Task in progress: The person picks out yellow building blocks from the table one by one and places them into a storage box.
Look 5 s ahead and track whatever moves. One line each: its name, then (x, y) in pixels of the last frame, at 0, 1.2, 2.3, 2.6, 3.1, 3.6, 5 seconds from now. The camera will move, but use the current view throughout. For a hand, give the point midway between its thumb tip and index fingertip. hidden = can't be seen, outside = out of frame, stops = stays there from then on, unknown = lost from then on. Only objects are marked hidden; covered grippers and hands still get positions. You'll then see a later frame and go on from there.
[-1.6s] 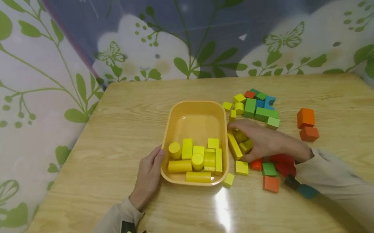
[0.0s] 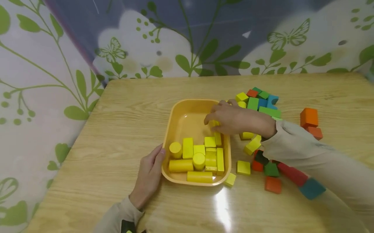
yellow arch block: (253, 144) (253, 144) (232, 100) (222, 100) (204, 112) (205, 116) (205, 118)
right hand: (210, 130) (216, 121) (227, 105) (219, 104) (208, 113) (210, 115) (211, 117)

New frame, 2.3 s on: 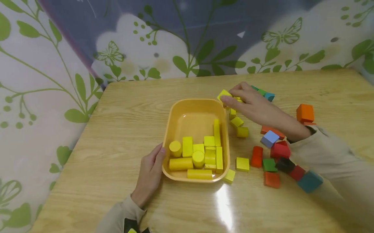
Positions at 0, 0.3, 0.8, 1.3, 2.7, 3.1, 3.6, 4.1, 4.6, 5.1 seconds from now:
yellow arch block: (227, 98) (218, 98) (201, 111) (203, 115) stops
yellow cube block: (238, 95) (238, 95) (238, 95) (238, 95) (238, 95) (238, 95) (238, 95) (238, 95) (236, 97) (208, 100)
right hand: (224, 103) (216, 103) (206, 112) (207, 114) (208, 116) (209, 116) (212, 99) (236, 106) (234, 109) (203, 104)

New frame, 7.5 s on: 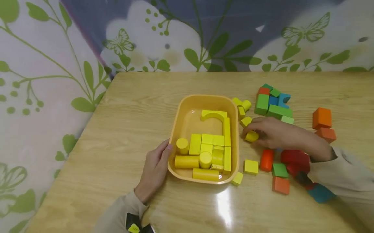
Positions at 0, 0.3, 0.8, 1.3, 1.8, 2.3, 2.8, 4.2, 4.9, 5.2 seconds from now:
short yellow cylinder: (252, 136) (234, 110) (187, 125) (186, 138) stops
short yellow cylinder: (246, 105) (246, 105) (246, 105) (246, 105) (247, 105) (241, 110) hidden (205, 102) (193, 115) (196, 115)
right hand: (244, 138) (225, 116) (186, 126) (189, 123) (238, 106) (231, 111) (227, 106) (201, 104) (191, 116) (195, 114)

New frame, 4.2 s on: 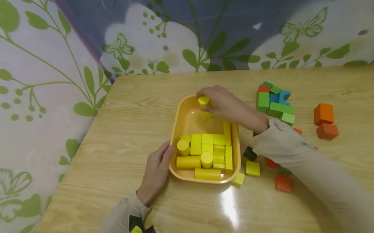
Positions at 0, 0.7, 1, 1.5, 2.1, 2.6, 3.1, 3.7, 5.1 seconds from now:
short yellow cylinder: (204, 102) (193, 116) (195, 115) stops
small yellow square block: (247, 122) (247, 122) (247, 122) (247, 122) (251, 119) (206, 114) (188, 116) stops
right hand: (200, 104) (191, 116) (194, 115) (240, 108) (244, 118) (203, 118) (187, 116) (187, 116) (227, 104)

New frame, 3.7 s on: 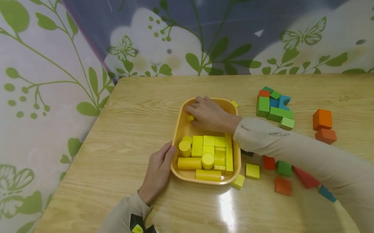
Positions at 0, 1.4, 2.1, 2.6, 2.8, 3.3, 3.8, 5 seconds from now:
small yellow square block: (234, 104) hidden (205, 100) (189, 126) (190, 125) (189, 123) (190, 123) (193, 125)
right hand: (188, 118) (228, 107) (202, 107) (185, 130) (186, 129) (187, 127) (187, 126) (189, 122)

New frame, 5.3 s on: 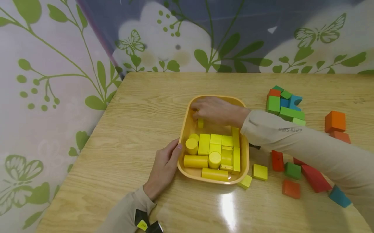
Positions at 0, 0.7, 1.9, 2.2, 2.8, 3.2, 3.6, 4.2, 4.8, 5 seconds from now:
small yellow square block: hidden hidden hidden hidden (244, 92) (196, 122) (194, 127) stops
right hand: (196, 118) (195, 120) (244, 114) (243, 116) (234, 99) (192, 127) (191, 128) (193, 126) (194, 120) (199, 108)

